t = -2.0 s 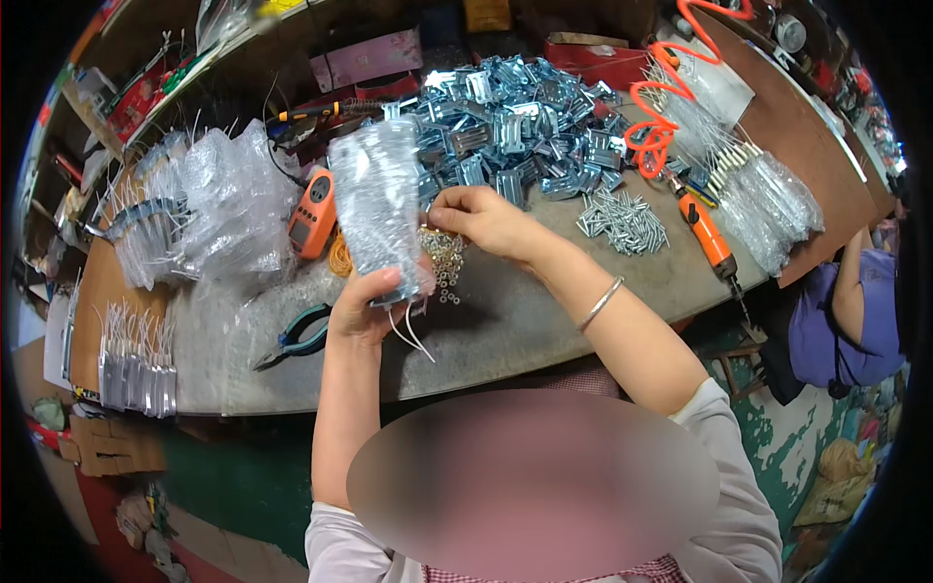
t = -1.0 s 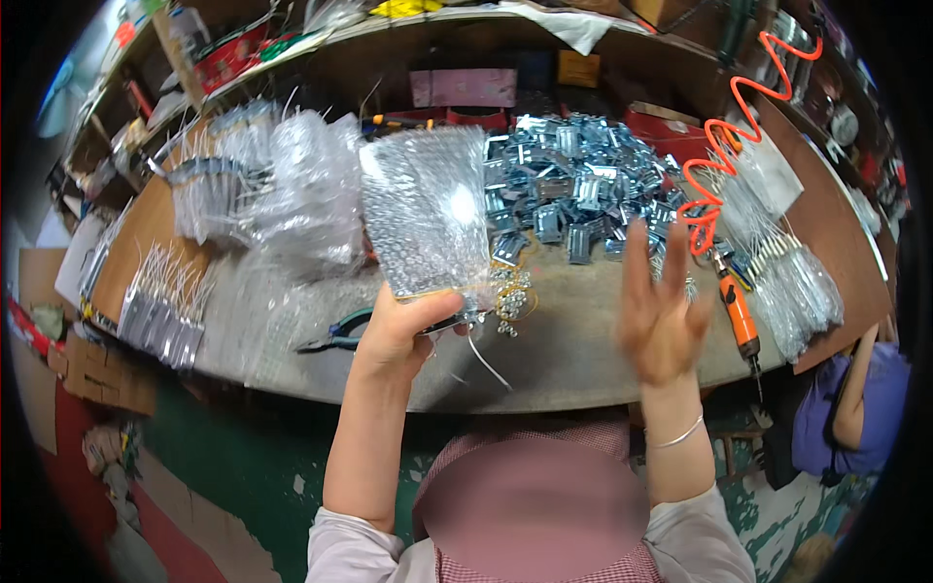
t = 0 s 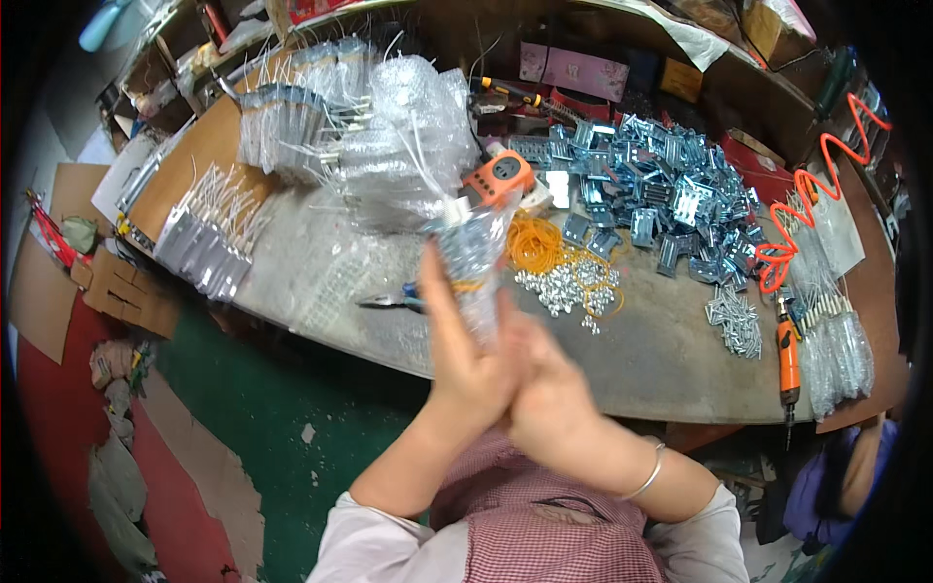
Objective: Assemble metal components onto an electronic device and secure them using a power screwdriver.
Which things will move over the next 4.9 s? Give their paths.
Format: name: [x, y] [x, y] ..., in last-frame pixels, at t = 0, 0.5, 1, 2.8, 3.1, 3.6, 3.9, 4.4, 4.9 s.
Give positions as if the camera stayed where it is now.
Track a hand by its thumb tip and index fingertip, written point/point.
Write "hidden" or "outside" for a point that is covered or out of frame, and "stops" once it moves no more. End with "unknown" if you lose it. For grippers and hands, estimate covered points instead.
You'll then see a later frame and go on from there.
bubble-wrapped wired device: [475, 274] [286, 259] hidden [291, 265] stops
bubble-wrapped wired device: hidden hidden [420, 111] [638, 403] [636, 430] [619, 476] [615, 459] [615, 436] [620, 431]
ribbed metal bracket: hidden hidden hidden [676, 349] [675, 370] [636, 446] [630, 423] [625, 393] [629, 385]
silver screw: hidden hidden hidden hidden hidden hidden hidden [726, 335] [666, 398]
left hand: [531, 317]/[438, 236] [291, 245]/[275, 228] [443, 75]/[392, 72] [653, 421]/[657, 384] [649, 449]/[656, 416] [615, 503]/[638, 473] [611, 434]/[636, 453] [611, 391]/[639, 424] [615, 390]/[638, 415]
right hand: [487, 395]/[495, 312] [618, 351]/[613, 325] [622, 371]/[618, 349] [693, 346]/[701, 340] [687, 366]/[696, 354] [735, 353]/[739, 341] [720, 343]/[723, 327] [728, 345]/[730, 334] [678, 411]/[683, 402]

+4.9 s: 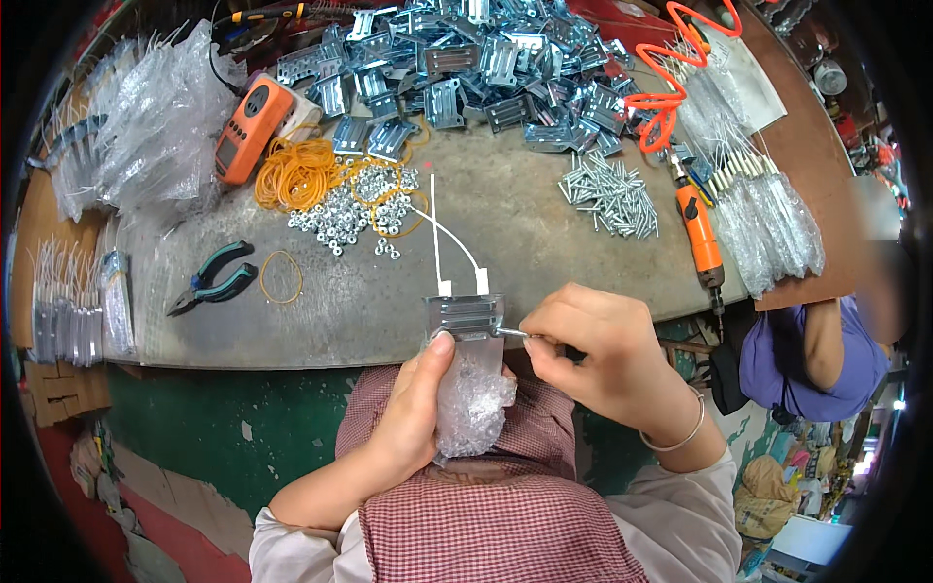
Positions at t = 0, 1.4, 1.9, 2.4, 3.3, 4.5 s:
bubble-wrapped wired device: [469, 379] [484, 379] [485, 364] [491, 333] [505, 327] [510, 326]
ribbed metal bracket: [465, 316] [489, 301] [492, 299] [498, 263] [520, 249] [529, 246]
ribbed metal bracket: hidden hidden hidden hidden [419, 88] [500, 252]
silver screw: [513, 332] hidden hidden [471, 276] [491, 261] hidden
left hand: [441, 332]/[494, 349] [465, 381]/[516, 337] [477, 377]/[485, 311] [497, 329]/[477, 277] [393, 109]/[399, 94] [476, 232]/[467, 226]
right hand: [537, 347]/[540, 335] [554, 281]/[544, 264] [515, 352]/[511, 321] [472, 385]/[514, 256] [502, 328]/[535, 242] [510, 333]/[537, 244]

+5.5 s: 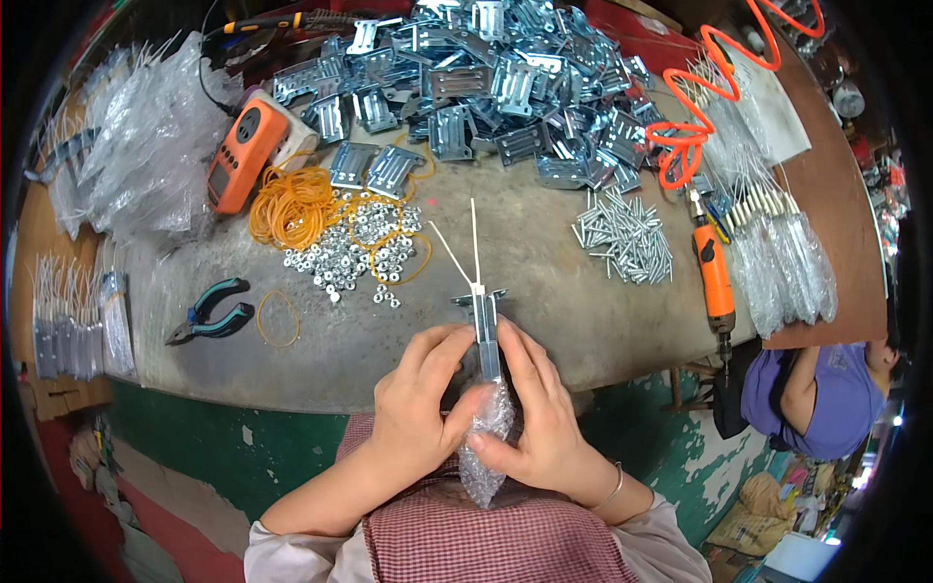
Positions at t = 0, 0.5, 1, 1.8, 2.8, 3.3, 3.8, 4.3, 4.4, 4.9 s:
orange power screwdriver: [714, 277] [714, 277] [714, 277] [712, 273] [635, 322] stops
ribbed metal bracket: [478, 321] [459, 318] [454, 319] [463, 321] [474, 325] stops
small silver nut: hidden hidden hidden hidden hidden hidden hidden hidden [383, 301] [452, 340]
left hand: [488, 385]/[470, 330] [471, 380]/[451, 331] [464, 381]/[442, 333] [476, 385]/[458, 331] [492, 393]/[467, 334] [496, 393]/[471, 337] [498, 392]/[473, 336] [387, 313]/[372, 295] [383, 312]/[374, 298] [439, 350]/[437, 338]
right hand: [475, 429]/[502, 329] [794, 477]/[721, 546] [804, 453]/[744, 528] [718, 326]/[731, 289] [669, 305]/[654, 272] [665, 299]/[648, 272] [666, 299]/[645, 254] [665, 296]/[645, 254] [665, 295]/[643, 254] [659, 301]/[640, 257]

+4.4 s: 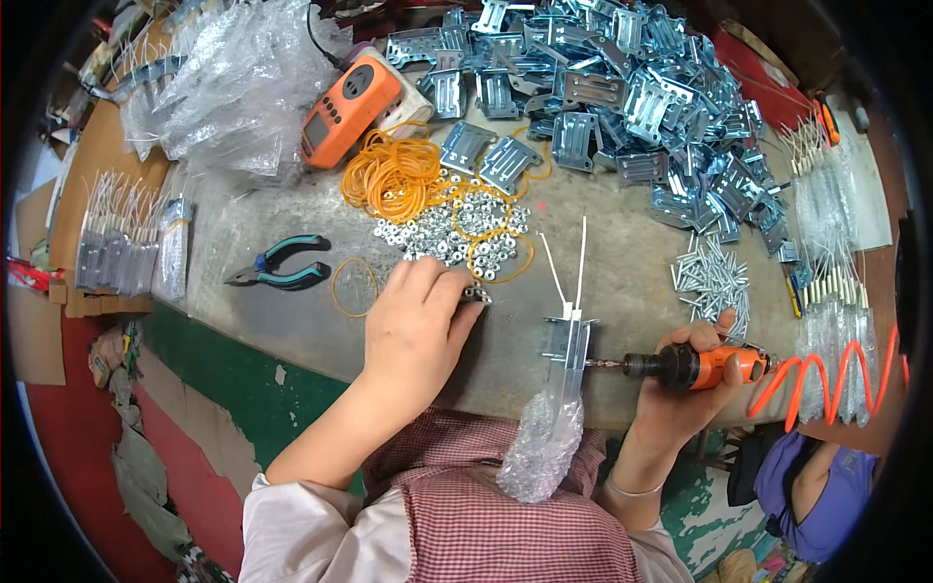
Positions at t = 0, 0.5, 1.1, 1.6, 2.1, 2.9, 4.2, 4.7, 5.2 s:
ribbed metal bracket: [583, 344] [577, 343] [577, 355] [575, 357] [573, 355] [576, 356] [564, 360] stops
ribbed metal bracket: [560, 341] [559, 342] [557, 353] [556, 356] [554, 354] [560, 354] [543, 359] stops
silver screw: [551, 356] [541, 355] [579, 371] [578, 377] [577, 377] [582, 377] [530, 372] stops
small silver nut: [472, 294] [533, 352] [549, 371] [550, 378] [548, 375] hidden [535, 374] stops
left hand: [468, 305]/[464, 289] [517, 358]/[519, 346] [538, 375]/[543, 361] [543, 383]/[542, 371] [542, 383]/[541, 370] [549, 379]/[548, 377] [546, 418]/[534, 355] stops
right hand: [737, 359]/[728, 311] [731, 364]/[726, 313] [739, 368]/[729, 338] [744, 373]/[736, 335] [740, 372]/[734, 336] [739, 382]/[739, 348] [734, 367]/[722, 339] [731, 357]/[720, 335] [730, 356]/[720, 337]

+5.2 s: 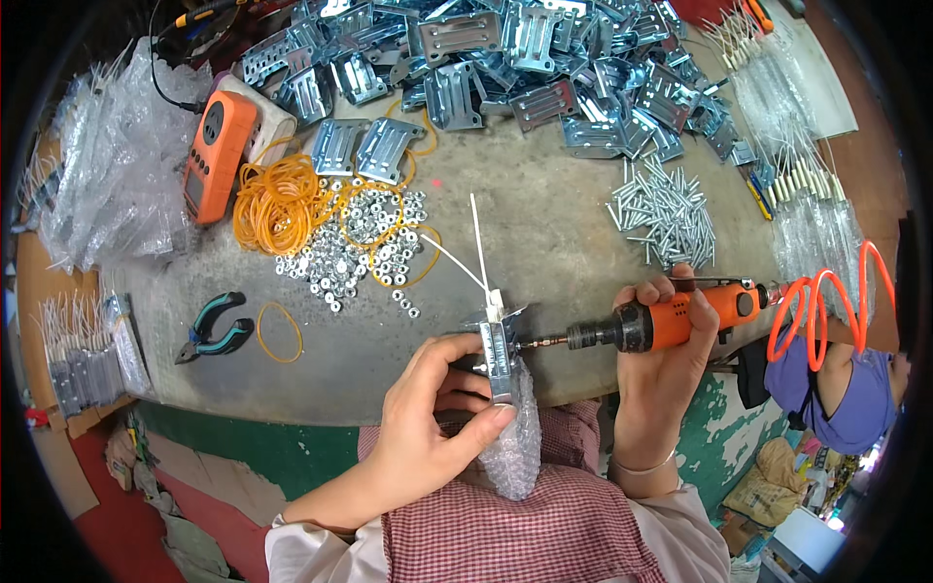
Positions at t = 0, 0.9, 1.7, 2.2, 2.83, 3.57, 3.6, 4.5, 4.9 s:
bubble-wrapped wired device: [510, 408] [513, 435] [543, 413] [540, 415] [504, 428] [501, 427] [502, 422] [455, 444] [326, 378]
orange power screwdriver: [675, 321] [679, 331] [705, 292] [702, 294] [677, 327] [670, 329] [671, 325] [765, 283] [766, 270]
ribbed metal bracket: [512, 343] [521, 377] [553, 341] [549, 343] [500, 368] [497, 365] [500, 359] [525, 438] [390, 451]
ribbed metal bracket: [490, 348] [501, 381] [523, 343] [522, 346] [477, 374] [474, 372] [478, 366] [517, 420] hidden
left hand: [511, 411]/[481, 347] [512, 435]/[488, 373] [479, 369]/[471, 360] [484, 394]/[481, 382] [458, 393]/[464, 385] [452, 396]/[461, 375] [454, 390]/[463, 367] [435, 455]/[478, 411] [418, 479]/[440, 484]
right hand: [702, 292]/[685, 269] [702, 307]/[675, 276] [711, 288]/[685, 271] [711, 287]/[683, 268] [697, 291]/[668, 280] [695, 295]/[665, 275] [695, 294]/[665, 271] [722, 373]/[778, 296] [415, 443]/[397, 403]

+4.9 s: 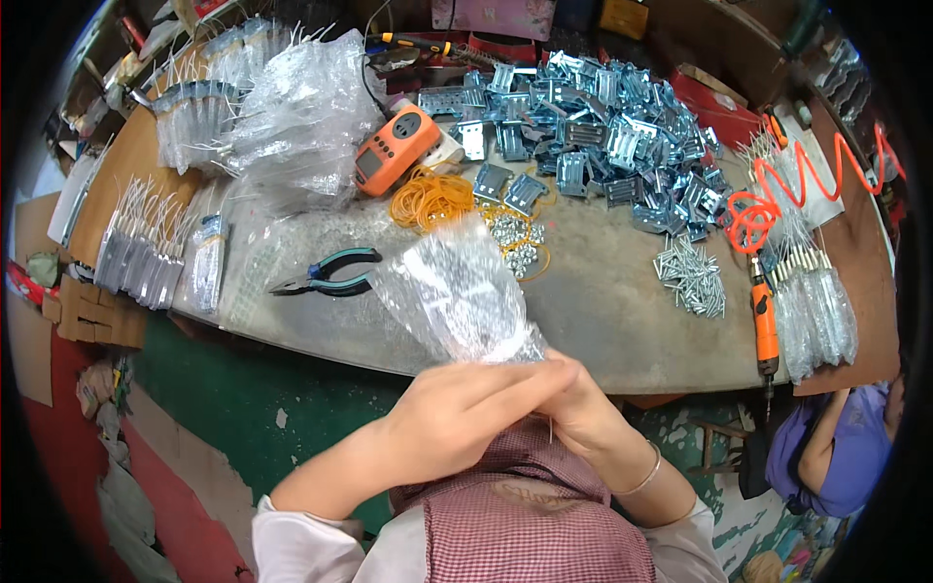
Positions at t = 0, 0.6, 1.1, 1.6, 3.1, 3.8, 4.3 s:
bubble-wrapped wired device: [469, 309] [315, 344] [328, 356] [469, 364] [426, 273] [222, 259] hidden
yellow rubber band: [405, 290] [405, 290] [398, 322] hidden [468, 250] hidden hidden
ribbed metal bracket: [485, 391] [346, 382] hidden hidden hidden hidden hidden
left hand: [514, 405]/[560, 369] [319, 357]/[347, 332] [344, 398]/[365, 380] [457, 445]/[481, 388] [416, 344]/[315, 266] [232, 243]/[197, 217] [284, 48]/[265, 51]
right hand: [510, 385]/[495, 361] [404, 345]/[407, 317] [405, 332]/[414, 323] [560, 329]/[513, 283] [464, 339]/[464, 287] [425, 406]/[395, 369] outside/[393, 580]

